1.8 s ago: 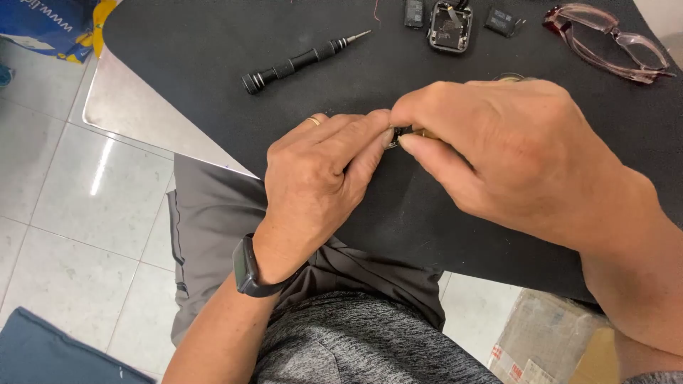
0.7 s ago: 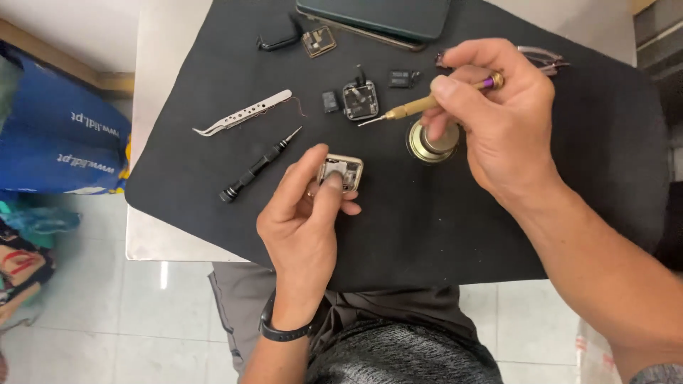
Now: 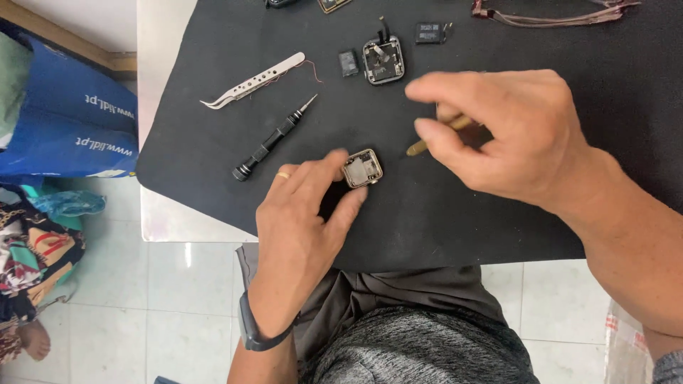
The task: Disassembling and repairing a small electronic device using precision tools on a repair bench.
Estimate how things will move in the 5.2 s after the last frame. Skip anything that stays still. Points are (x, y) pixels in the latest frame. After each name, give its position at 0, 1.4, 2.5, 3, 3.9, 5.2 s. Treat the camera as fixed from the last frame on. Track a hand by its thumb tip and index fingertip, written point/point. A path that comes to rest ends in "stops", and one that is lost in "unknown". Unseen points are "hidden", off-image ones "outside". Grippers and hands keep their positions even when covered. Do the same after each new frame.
gold smartwatch case: (362, 169) (358, 187) hidden hidden (354, 195) hidden
left hand: (357, 189)/(347, 160) (353, 195)/(357, 175) (348, 197)/(355, 180) (343, 198)/(352, 197) (349, 193)/(358, 178) (341, 198)/(341, 198)
right hand: (426, 110)/(418, 94) (380, 169)/(369, 180) (353, 173)/(340, 186) (334, 164)/(356, 180) (369, 177)/(361, 185) (383, 175)/(327, 190)

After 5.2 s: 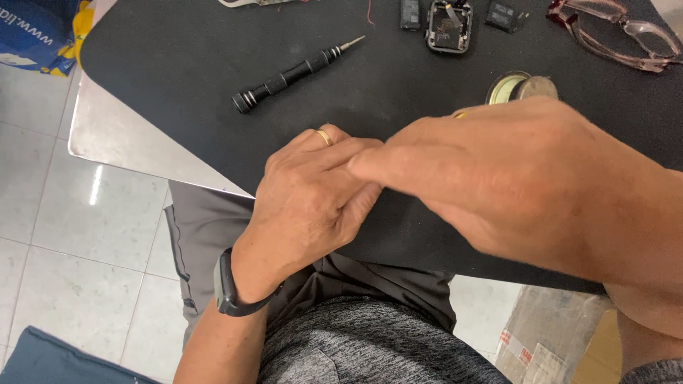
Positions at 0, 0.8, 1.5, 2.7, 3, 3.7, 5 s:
left hand: (385, 170)/(376, 170) (389, 168)/(394, 153) (391, 172)/(396, 165) (380, 165)/(390, 164) (393, 168)/(396, 161) (389, 172)/(402, 152) (390, 166)/(396, 156)
right hand: (439, 156)/(366, 155) (403, 152)/(413, 152) (406, 142)/(434, 168) (444, 153)/(414, 173) (427, 139)/(436, 173) (414, 148)/(399, 153) (421, 166)/(381, 152)

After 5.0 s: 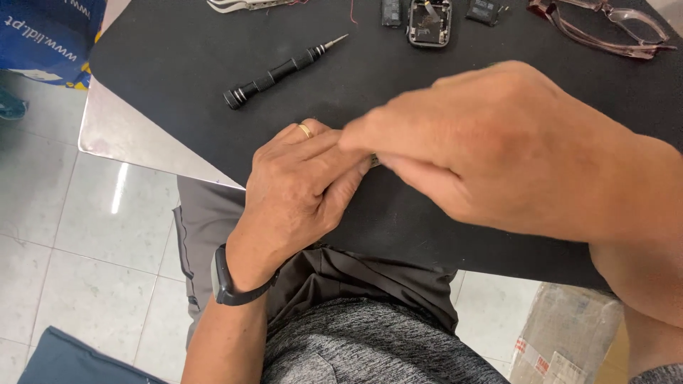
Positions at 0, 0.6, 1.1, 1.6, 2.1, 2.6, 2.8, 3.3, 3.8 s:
left hand: (368, 154)/(375, 146) (368, 156)/(371, 145) (367, 157)/(371, 153) (367, 157)/(371, 154) (363, 157)/(360, 159) (366, 155)/(370, 149) (361, 161)/(365, 156) (363, 155)/(369, 152) (368, 157)/(370, 150)
right hand: (392, 151)/(352, 137) (383, 138)/(382, 136) (402, 145)/(345, 147) (383, 142)/(375, 144) (411, 158)/(339, 156) (382, 135)/(364, 134) (419, 143)/(357, 159) (406, 143)/(348, 147) (395, 139)/(378, 149)

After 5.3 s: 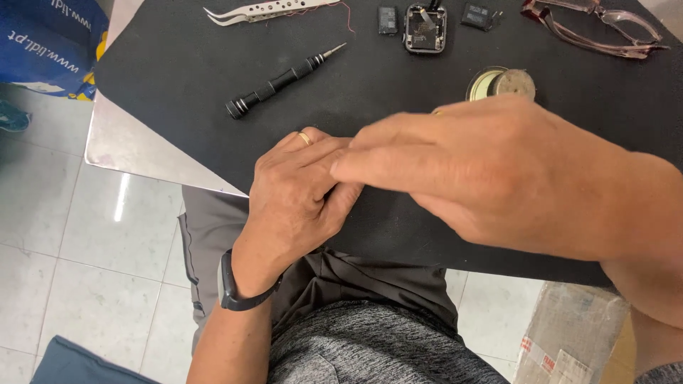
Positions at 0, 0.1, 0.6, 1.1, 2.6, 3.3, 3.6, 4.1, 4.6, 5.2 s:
left hand: (360, 160)/(360, 166) (369, 161)/(369, 149) (365, 162)/(363, 155) (367, 162)/(366, 155) (368, 163)/(378, 151) (368, 165)/(365, 169) (357, 167)/(346, 183) (360, 170)/(369, 164) (361, 166)/(354, 179) (368, 167)/(354, 185)
right hand: (411, 159)/(341, 168) (396, 140)/(360, 151) (405, 147)/(358, 148) (398, 131)/(374, 158) (391, 133)/(371, 141) (409, 151)/(343, 146) (395, 147)/(331, 139) (413, 129)/(377, 151) (393, 144)/(331, 129) (378, 150)/(358, 142)

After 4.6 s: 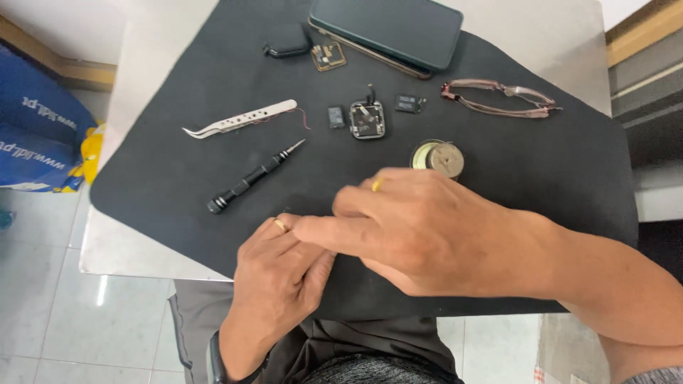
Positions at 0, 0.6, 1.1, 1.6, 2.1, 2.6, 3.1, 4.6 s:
left hand: (327, 238)/(324, 249) (332, 239)/(324, 254) (335, 234)/(340, 225) (330, 235)/(340, 219) (332, 232)/(332, 243) (334, 231)/(341, 215) (333, 230)/(341, 223) (339, 231)/(344, 217)
right hand: (347, 222)/(294, 221) (336, 228)/(318, 225) (342, 212)/(334, 217) (350, 215)/(322, 209) (341, 208)/(326, 218) (335, 208)/(331, 210) (352, 200)/(334, 217) (338, 200)/(339, 205)

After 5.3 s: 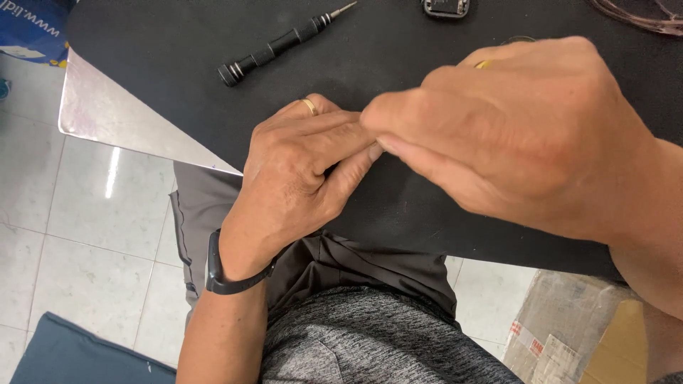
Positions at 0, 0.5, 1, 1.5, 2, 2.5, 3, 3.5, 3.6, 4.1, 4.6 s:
left hand: (385, 140)/(390, 140) (380, 137)/(392, 131) (378, 136)/(396, 131) (382, 137)/(388, 140) (381, 138)/(394, 122) (379, 135)/(386, 142) (382, 136)/(395, 132) (384, 138)/(394, 126) (382, 134)/(397, 128) (381, 133)/(388, 137) (374, 131)/(372, 156)
right hand: (389, 113)/(385, 119) (399, 104)/(386, 113) (386, 101)/(391, 109) (385, 96)/(389, 112) (396, 103)/(369, 94) (387, 100)/(375, 106) (384, 100)/(382, 105) (413, 101)/(371, 108) (383, 93)/(387, 98) (387, 90)/(356, 81) (363, 100)/(362, 98)

